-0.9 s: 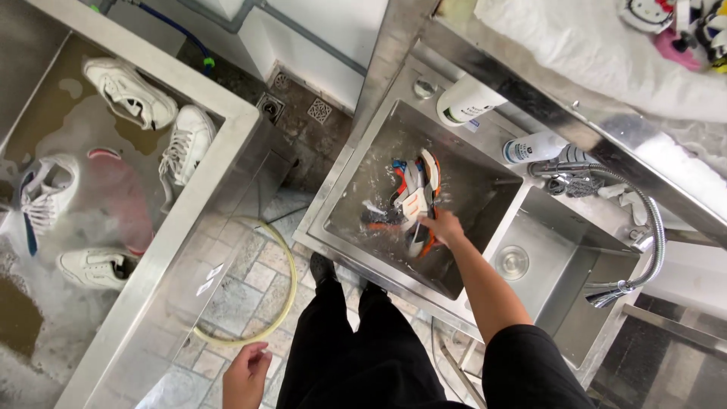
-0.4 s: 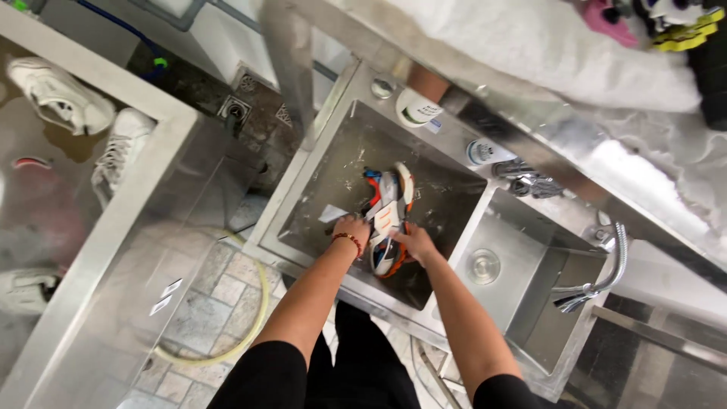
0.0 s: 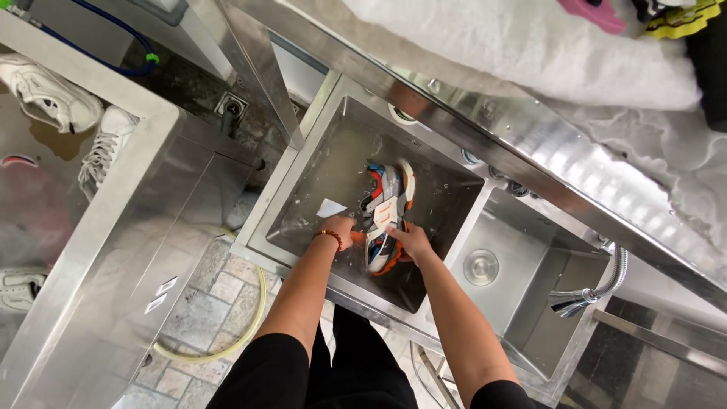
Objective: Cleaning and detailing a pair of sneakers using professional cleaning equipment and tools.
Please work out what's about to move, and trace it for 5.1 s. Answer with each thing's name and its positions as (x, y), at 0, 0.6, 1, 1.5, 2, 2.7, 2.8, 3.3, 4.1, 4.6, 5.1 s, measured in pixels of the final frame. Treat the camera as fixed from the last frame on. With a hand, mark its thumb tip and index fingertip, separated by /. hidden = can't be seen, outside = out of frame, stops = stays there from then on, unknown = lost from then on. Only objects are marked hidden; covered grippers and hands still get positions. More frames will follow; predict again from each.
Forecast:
orange, blue and grey sneaker: (387, 216) (394, 216) (391, 218) (387, 216) (388, 219) (386, 219) (385, 220) (384, 220) (376, 223) stops
small white cleaning sponge: (331, 208) (331, 208) (331, 208) (338, 188) (379, 225) (386, 237) (384, 237) (377, 237) hidden hidden hidden
left hand: (351, 237)/(352, 226) (358, 240)/(358, 233) (366, 245)/(368, 234) (337, 195)/(338, 184) (359, 221)/(362, 204) (342, 237)/(351, 203) (339, 236)/(348, 203) (336, 234)/(338, 204) (365, 183)/(366, 190) (368, 191)/(350, 198) (360, 199)/(349, 179)
right hand: (388, 227)/(394, 227) (391, 226)/(393, 228) (388, 233)/(394, 230) (387, 234)/(398, 229) (388, 234)/(391, 230) (387, 235)/(392, 229) (387, 234)/(391, 229) (387, 234)/(391, 227) (382, 238)/(400, 221) (381, 237)/(396, 212) (379, 235)/(381, 225)

